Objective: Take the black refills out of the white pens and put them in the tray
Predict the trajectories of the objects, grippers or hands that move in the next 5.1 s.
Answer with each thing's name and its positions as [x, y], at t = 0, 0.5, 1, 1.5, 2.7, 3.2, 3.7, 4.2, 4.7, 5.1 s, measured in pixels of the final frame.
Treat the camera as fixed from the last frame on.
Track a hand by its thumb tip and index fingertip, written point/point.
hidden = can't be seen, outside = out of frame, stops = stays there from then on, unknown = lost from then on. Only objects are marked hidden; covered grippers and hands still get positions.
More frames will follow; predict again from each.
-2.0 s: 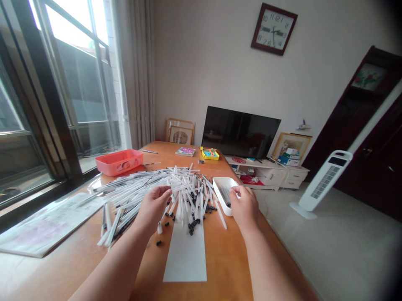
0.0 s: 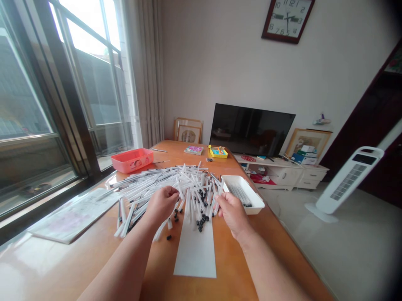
translucent white pen barrel: [217, 201] [216, 203] [216, 202] [217, 202] [207, 204] [209, 202] [209, 204] [208, 208] [203, 209] [208, 209]
thin black pen refill: hidden hidden hidden hidden [177, 194] [181, 188] [182, 190] [185, 195] [197, 205] hidden
left hand: [180, 195]/[180, 197] [187, 213]/[191, 214] [188, 216]/[186, 217] [181, 212]/[180, 215] [175, 190]/[173, 191] [169, 180]/[167, 185] [171, 181]/[169, 188] [174, 184]/[172, 192] [193, 192]/[194, 203] [195, 205]/[197, 207]
right hand: [217, 195]/[218, 205] [215, 197]/[216, 206] [216, 197]/[215, 206] [216, 197]/[215, 205] [210, 206]/[210, 209] [213, 209]/[209, 206] [212, 209]/[208, 206] [209, 213]/[206, 210] [204, 214]/[200, 212] [208, 208]/[206, 209]

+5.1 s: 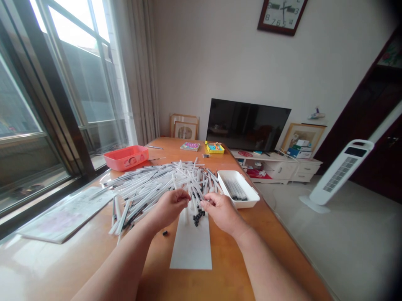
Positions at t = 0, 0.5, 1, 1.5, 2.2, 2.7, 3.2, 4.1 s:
translucent white pen barrel: [202, 204] [205, 201] [203, 199] [198, 200] [198, 201] [197, 201] [194, 206] [194, 206]
small black pen tip: hidden [189, 212] [189, 194] [182, 188] stops
left hand: [190, 200]/[191, 202] [189, 218]/[194, 218] [190, 197]/[190, 200] [182, 186]/[182, 187] [185, 188]/[186, 192] [187, 189]/[187, 190] [183, 187]/[185, 187] [183, 185]/[183, 191]
right hand: [203, 203]/[201, 204] [205, 199]/[204, 201] [204, 202]/[202, 202] [201, 207]/[197, 206] [200, 207]/[196, 206] [199, 206]/[199, 215] [196, 204]/[198, 225] [195, 204]/[197, 225]

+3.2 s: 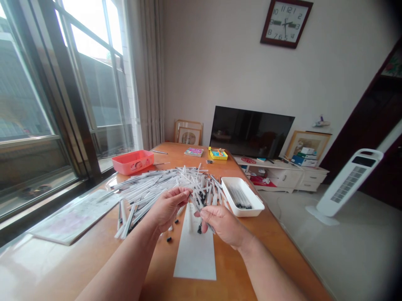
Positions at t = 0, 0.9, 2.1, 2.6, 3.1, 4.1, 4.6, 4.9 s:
translucent white pen barrel: [200, 212] [201, 212] [202, 211] [204, 214] [206, 215] [210, 223] [225, 209] [228, 203]
small black pen tip: [190, 194] [190, 194] [191, 194] [194, 196] [194, 194] [200, 200] hidden hidden
left hand: [190, 193]/[191, 192] [189, 191]/[190, 197] [190, 190]/[192, 194] [192, 192]/[193, 193] [193, 192]/[197, 193] [199, 197]/[201, 196] [191, 190]/[191, 189] [180, 190]/[179, 187]
right hand: [202, 211]/[204, 232] [202, 211]/[203, 232] [202, 209]/[199, 217] [200, 211]/[201, 214] [205, 207]/[197, 216] [204, 207]/[197, 218] [225, 191]/[219, 195] [229, 189]/[225, 192]

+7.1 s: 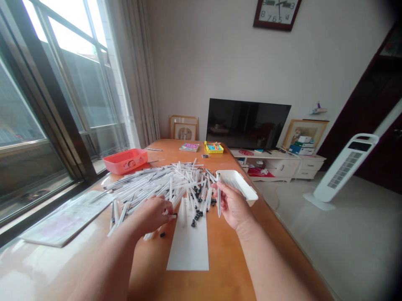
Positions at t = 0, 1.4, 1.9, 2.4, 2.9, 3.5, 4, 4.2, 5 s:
translucent white pen barrel: [219, 197] [205, 193] [201, 192] [196, 201] [192, 204] [189, 197] [210, 184] [224, 170] [229, 185]
small black pen tip: hidden [219, 185] [218, 193] [209, 209] [206, 207] [203, 205] hidden hidden hidden
small black pen end cap: [174, 217] [179, 193] [181, 191] [180, 190] [178, 190] [173, 186] hidden hidden hidden
left hand: [171, 217]/[172, 218] [182, 189]/[179, 190] [182, 190]/[182, 188] [181, 187]/[183, 187] [180, 187]/[181, 187] [175, 183]/[176, 182] [169, 180]/[166, 176] [168, 179]/[165, 177] [170, 181]/[168, 180]
right hand: [219, 182]/[215, 187] [212, 187]/[212, 189] [205, 191]/[206, 191] [193, 201]/[192, 199] [189, 204]/[187, 204] [189, 200]/[192, 193] [208, 189]/[207, 195] [236, 178]/[233, 182] [234, 188]/[235, 192]

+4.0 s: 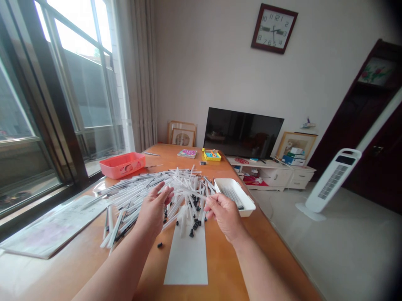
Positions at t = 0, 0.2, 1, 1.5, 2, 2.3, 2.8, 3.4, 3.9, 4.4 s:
translucent white pen barrel: [212, 193] [224, 179] [228, 194] hidden hidden hidden hidden hidden hidden hidden
left hand: [171, 187]/[167, 182] [170, 186]/[166, 183] [171, 188]/[168, 187] [177, 193]/[175, 191] [173, 221]/[180, 220] [175, 224]/[179, 222] [173, 216]/[175, 216] [172, 214]/[174, 213] [172, 218]/[174, 221] [185, 213]/[184, 217]
right hand: [210, 198]/[208, 204] [236, 187]/[233, 191] [233, 197]/[234, 201] [236, 193]/[233, 192] [212, 200]/[212, 206] [211, 200]/[211, 207] [211, 200]/[211, 207] [209, 204]/[208, 210] [208, 204]/[208, 210] [196, 217]/[187, 206]

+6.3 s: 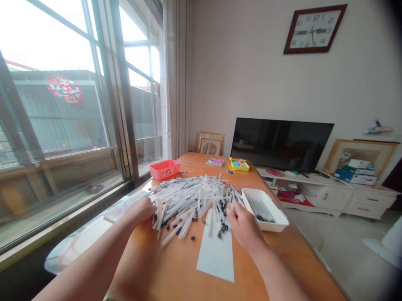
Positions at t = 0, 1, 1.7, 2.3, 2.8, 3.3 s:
translucent white pen barrel: [229, 209] [233, 208] [233, 209] [220, 220] [215, 213] [218, 213]
thin black pen refill: hidden [150, 198] [208, 188] [200, 188] [205, 195] [215, 204]
left hand: [154, 211]/[151, 211] [151, 206]/[149, 204] [210, 187]/[211, 188] [200, 184]/[200, 185] [204, 187]/[205, 188] [213, 196]/[216, 199]
right hand: [231, 210]/[228, 212] [232, 210]/[229, 212] [234, 202]/[233, 209] [218, 222]/[218, 230] [217, 223]/[214, 228] [218, 219]/[216, 225]

